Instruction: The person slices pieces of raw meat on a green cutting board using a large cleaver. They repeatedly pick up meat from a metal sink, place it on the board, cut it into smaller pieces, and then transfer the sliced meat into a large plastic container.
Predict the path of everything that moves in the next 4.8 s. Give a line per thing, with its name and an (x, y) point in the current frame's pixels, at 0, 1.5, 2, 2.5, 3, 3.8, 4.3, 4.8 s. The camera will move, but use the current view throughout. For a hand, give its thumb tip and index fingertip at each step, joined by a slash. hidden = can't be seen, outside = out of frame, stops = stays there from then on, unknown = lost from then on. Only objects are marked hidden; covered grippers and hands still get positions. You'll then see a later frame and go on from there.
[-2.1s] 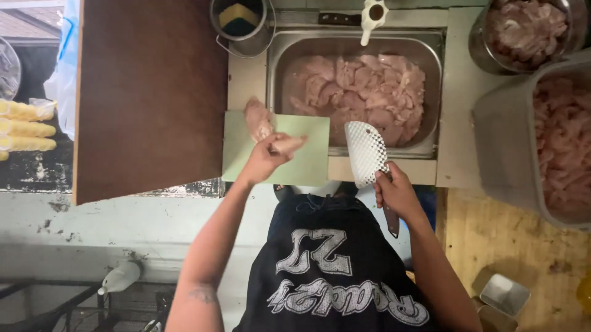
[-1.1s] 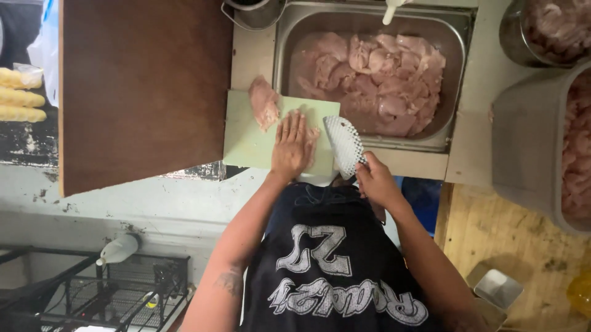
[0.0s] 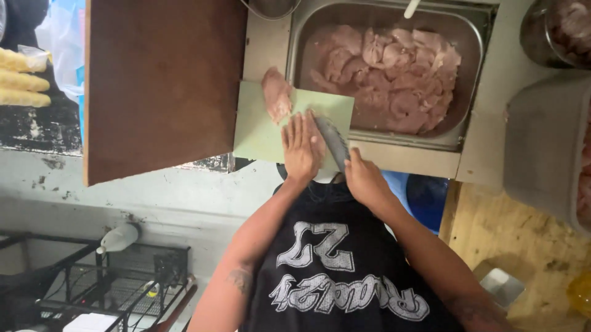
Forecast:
large dimpled steel cleaver: (333, 143) (345, 173) (326, 150) (321, 146) (340, 138) (533, 145) (492, 139) (444, 132)
small raw chicken fillet: (317, 144) (320, 134) (317, 124) (315, 128) (314, 135) hidden hidden hidden
broad raw chicken fillet: (277, 95) (277, 95) (277, 95) (277, 95) (277, 95) (277, 95) (277, 95) (252, 89)
left hand: (315, 137)/(306, 117) (310, 144)/(302, 121) (311, 147)/(300, 125) (308, 146)/(297, 126) (307, 152)/(290, 130) (424, 112)/(437, 103) (419, 124)/(424, 112) (264, 109)/(266, 106)
right hand: (347, 164)/(352, 153) (363, 197)/(368, 188) (339, 167)/(342, 157) (337, 170)/(341, 159) (354, 151)/(355, 155) (531, 189)/(517, 187) unknown

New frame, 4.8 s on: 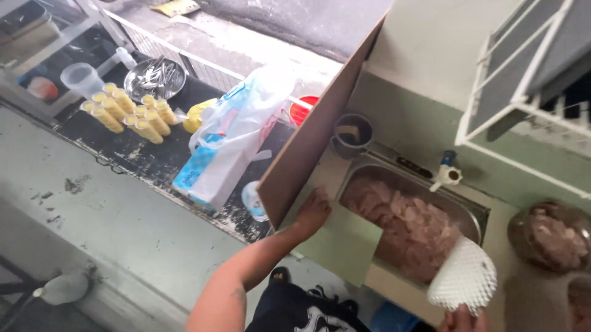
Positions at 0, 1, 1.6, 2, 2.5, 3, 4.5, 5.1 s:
large dimpled steel cleaver: (464, 277) (395, 267) (356, 247) (349, 229) (360, 255) (357, 247) (359, 273) (440, 297)
broad raw chicken fillet: (319, 196) (346, 239) (345, 235) (344, 231) (342, 227) (342, 228) (356, 234) (399, 235)
left hand: (323, 213)/(325, 211) (335, 215)/(334, 209) (346, 238)/(347, 222) (341, 232)/(340, 213) (339, 239)/(340, 215) (337, 233)/(336, 215) (337, 240)/(341, 221) (434, 254)/(436, 247)
right hand: (462, 306)/(456, 305) (396, 289)/(392, 293) (357, 266)/(363, 260) (350, 248)/(356, 243) (361, 274)/(364, 277) (362, 264)/(367, 261) (372, 299)/(372, 292) (452, 319)/(445, 317)

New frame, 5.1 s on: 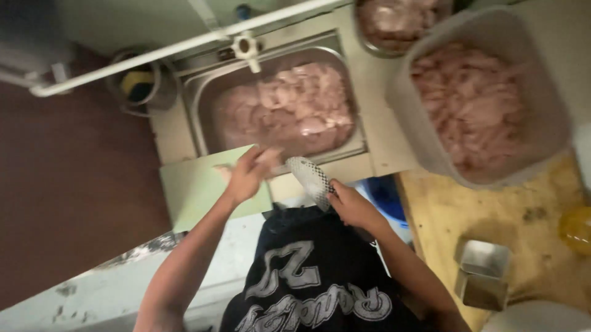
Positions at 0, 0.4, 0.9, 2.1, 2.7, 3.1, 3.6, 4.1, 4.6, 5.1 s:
large dimpled steel cleaver: (312, 183) (346, 172) (299, 168) (560, 121) (270, 168) (243, 182) (263, 186) (232, 180) (267, 186) (224, 181)
broad raw chicken fillet: (226, 172) (226, 176) (225, 178) (244, 177) (232, 187) (220, 190) (223, 180) (225, 183) (229, 180) (237, 193)
bunch of raw chicken strips: (269, 160) (381, 114) (381, 114) hidden hidden hidden hidden hidden hidden hidden
left hand: (271, 159)/(275, 145) (265, 181)/(245, 166) (247, 192)/(233, 183) (435, 115)/(435, 61) (249, 194)/(243, 192) (236, 188)/(217, 181) (237, 182)/(217, 178) (241, 187)/(221, 181) (237, 193)/(218, 185) (239, 192)/(218, 186)
right hand: (328, 196)/(328, 195) (361, 188)/(358, 188) (314, 175)/(314, 161) (549, 134)/(548, 138) (287, 176)/(286, 162) (261, 186)/(259, 174) (282, 193)/(283, 184) (251, 188)/(250, 176) (282, 189)/(282, 178) (243, 187)/(242, 179)

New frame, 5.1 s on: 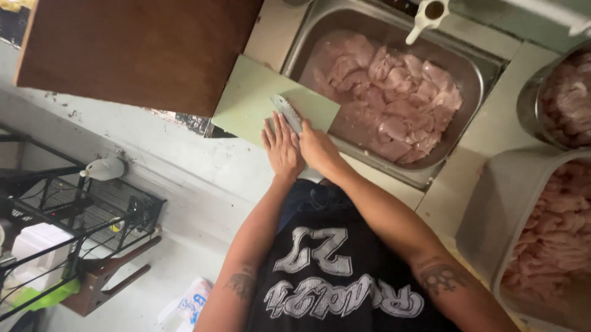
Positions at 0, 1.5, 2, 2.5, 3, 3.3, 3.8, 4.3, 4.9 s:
large dimpled steel cleaver: (289, 114) (291, 136) (335, 111) (340, 135) outside outside outside outside outside
broad raw chicken fillet: (295, 136) (299, 122) (302, 123) (322, 124) hidden hidden hidden hidden hidden
left hand: (294, 135)/(280, 115) (287, 144)/(275, 125) (282, 138)/(272, 121) (323, 113)/(312, 95) (506, 193)/(517, 185) (393, 154)/(390, 144) (452, 137)/(453, 120) (428, 142)/(423, 131) (453, 132)/(446, 136)
right hand: (302, 134)/(305, 126) (296, 148)/(298, 132) (345, 124)/(345, 129) (352, 155)/(350, 153) outside outside outside outside outside

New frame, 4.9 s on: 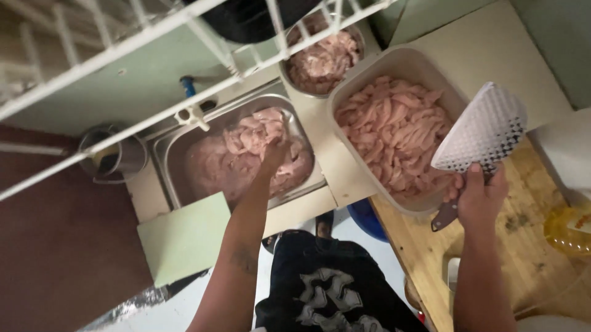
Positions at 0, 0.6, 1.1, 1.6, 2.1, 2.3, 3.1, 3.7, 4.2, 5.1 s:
large dimpled steel cleaver: (482, 134) (412, 136) (242, 198) (214, 211) (220, 216) (221, 221) (219, 205) (209, 236) (205, 250) (232, 251)
narrow raw chicken fillet: (275, 136) (239, 183) (204, 231) (180, 238) (193, 232) (205, 234) (199, 221) (202, 249) (207, 227) (208, 230)
small raw chicken trimming: hidden hidden hidden hidden hidden hidden hidden hidden (195, 261) (148, 300)
left hand: (289, 138)/(291, 143) (221, 178)/(224, 174) (197, 238)/(196, 224) (159, 238)/(172, 236) (206, 245)/(203, 241) (218, 255)/(209, 247) (200, 240)/(196, 233) (202, 249)/(199, 246) (192, 261)/(191, 261) (143, 294)/(148, 293)
right hand: (472, 164)/(475, 172) (416, 173)/(422, 186) (261, 207)/(265, 208) (232, 213)/(234, 211) (237, 217)/(238, 209) (236, 220)/(237, 213) (236, 211)/(241, 210) (223, 235)/(223, 230) (219, 251)/(219, 243) (242, 244)/(242, 241)

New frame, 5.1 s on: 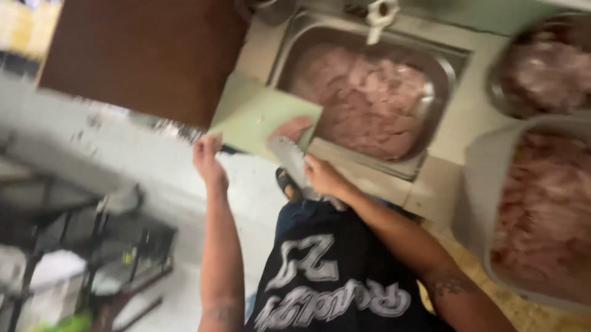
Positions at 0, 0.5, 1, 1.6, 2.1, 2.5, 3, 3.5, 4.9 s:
large dimpled steel cleaver: (294, 164) (361, 158) (401, 183) (367, 155) (346, 145) (300, 138) (289, 132) (285, 127) (283, 122)
narrow raw chicken fillet: (291, 130) (291, 130) (299, 132) (285, 128) (261, 142) (277, 139) (282, 137) hidden (285, 144)
left hand: (210, 135)/(213, 137) (516, 172)/(534, 157) (303, 132)/(309, 122) (294, 123)/(282, 109) (272, 144)/(262, 134) (282, 140)/(270, 121) (289, 137)/(276, 120) (286, 136)/(271, 119) (282, 144)/(269, 129)
right hand: (308, 166)/(306, 163) (372, 189)/(367, 183) (407, 198)/(405, 201) (377, 173)/(376, 173) (359, 158)/(360, 147) (315, 151)/(316, 148) (304, 148)/(306, 137) (299, 144)/(301, 137) (297, 132)/(301, 129)

